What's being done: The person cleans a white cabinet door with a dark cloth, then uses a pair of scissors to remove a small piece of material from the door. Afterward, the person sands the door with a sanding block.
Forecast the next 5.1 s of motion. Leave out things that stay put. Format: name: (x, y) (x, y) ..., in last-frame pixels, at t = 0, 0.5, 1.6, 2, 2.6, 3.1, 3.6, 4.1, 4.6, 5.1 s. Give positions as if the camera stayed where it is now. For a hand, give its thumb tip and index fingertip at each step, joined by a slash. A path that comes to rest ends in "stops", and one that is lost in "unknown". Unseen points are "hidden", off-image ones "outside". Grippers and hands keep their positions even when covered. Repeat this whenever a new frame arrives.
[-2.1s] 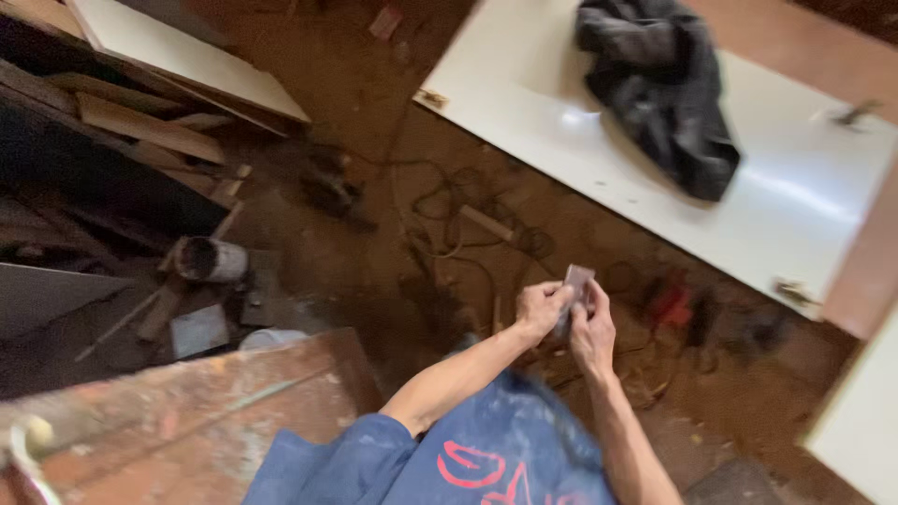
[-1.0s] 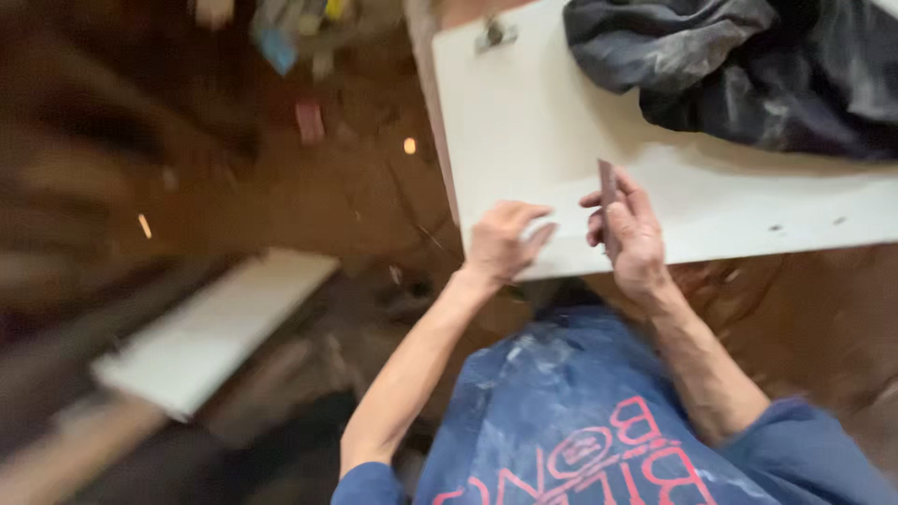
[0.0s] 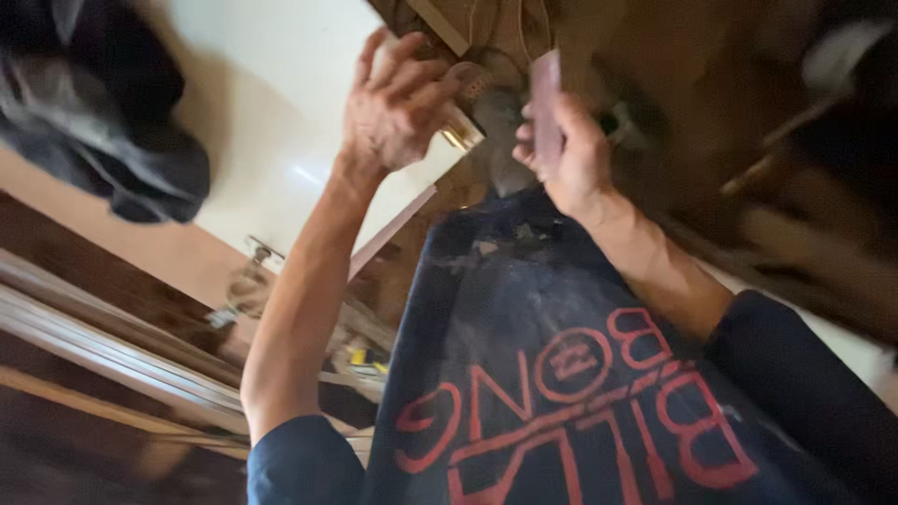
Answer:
reddish-brown sanding block: (546, 109) (500, 156) (499, 137) (494, 142) (493, 144) (494, 140) (501, 136) (501, 144) (488, 156) (476, 159)
left hand: (453, 106)/(453, 84) (478, 175)/(478, 124) (470, 158)/(483, 125) (469, 158)/(484, 126) (471, 150)/(491, 125) (478, 152)/(491, 128) (476, 155)/(485, 128) (464, 151)/(476, 129) (469, 155)/(483, 131) (476, 159)/(477, 130)
right hand: (569, 99)/(542, 86) (521, 148)/(505, 115) (478, 148)/(494, 117) (499, 160)/(503, 119) (497, 161)/(509, 123) (478, 163)/(493, 131) (489, 165)/(504, 130) (492, 169)/(484, 148) (481, 165)/(490, 144) (490, 173)/(497, 135)

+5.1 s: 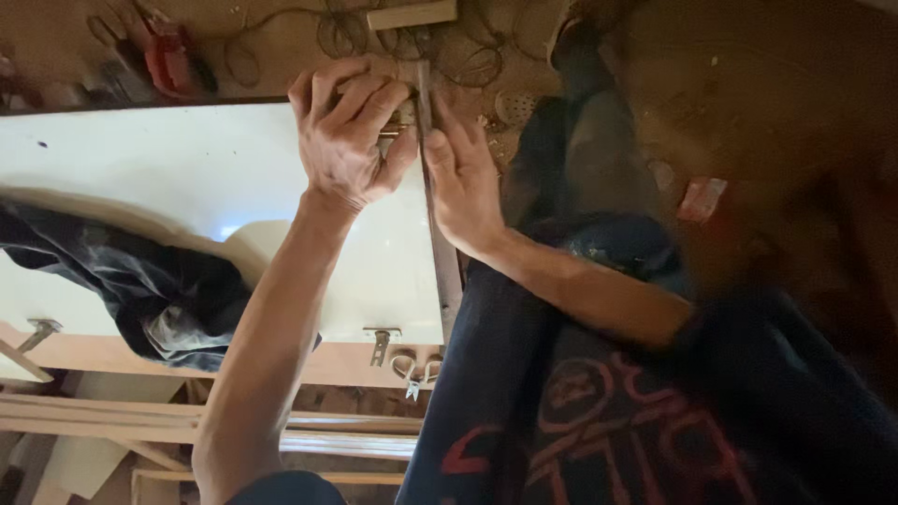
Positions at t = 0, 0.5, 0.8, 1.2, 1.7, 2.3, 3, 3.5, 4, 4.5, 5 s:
reddish-brown sanding block: (425, 119) (422, 97) (445, 118) (442, 90) (425, 117) (430, 91) (417, 87) (456, 51) (418, 92) (426, 93) (412, 82)
left hand: (415, 122)/(401, 91) (409, 113)/(401, 85) (413, 111)/(405, 87) (425, 107)/(410, 79) (426, 107)/(419, 77) (403, 124)/(399, 93) (405, 122)/(397, 88) (401, 127)/(397, 88) (402, 127)/(395, 91) (451, 121)/(427, 93) (429, 130)/(409, 98)
right hand: (442, 121)/(433, 72) (438, 127)/(433, 83) (456, 117)/(441, 79) (445, 110)/(427, 88) (421, 116)/(410, 104) (420, 126)/(422, 90) (445, 117)/(431, 88) (456, 101)/(436, 99) (435, 93)/(419, 116) (431, 79)/(405, 82) (423, 82)/(402, 63)

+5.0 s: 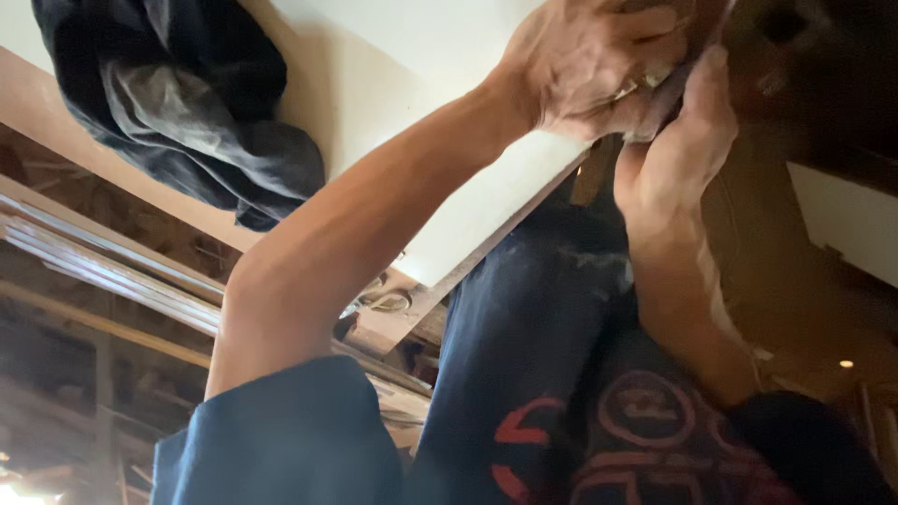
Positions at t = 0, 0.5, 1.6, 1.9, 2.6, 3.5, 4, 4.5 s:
reddish-brown sanding block: (686, 63) (682, 77) (694, 70) (681, 106) (701, 110) (678, 30) (688, 24) (658, 23)
left hand: (642, 114)/(657, 71) (654, 98)/(668, 53) (662, 96)/(679, 55) (664, 105)/(683, 56) (656, 86)/(669, 58) (668, 88)/(670, 13) (659, 54)/(641, 25) outside
right hand: (712, 76)/(683, 34) (715, 63)/(679, 36) (679, 99)/(656, 75) (699, 124)/(644, 120) (711, 109)/(683, 116) (702, 86)/(685, 40) (705, 93)/(672, 52) (715, 90)/(666, 56)

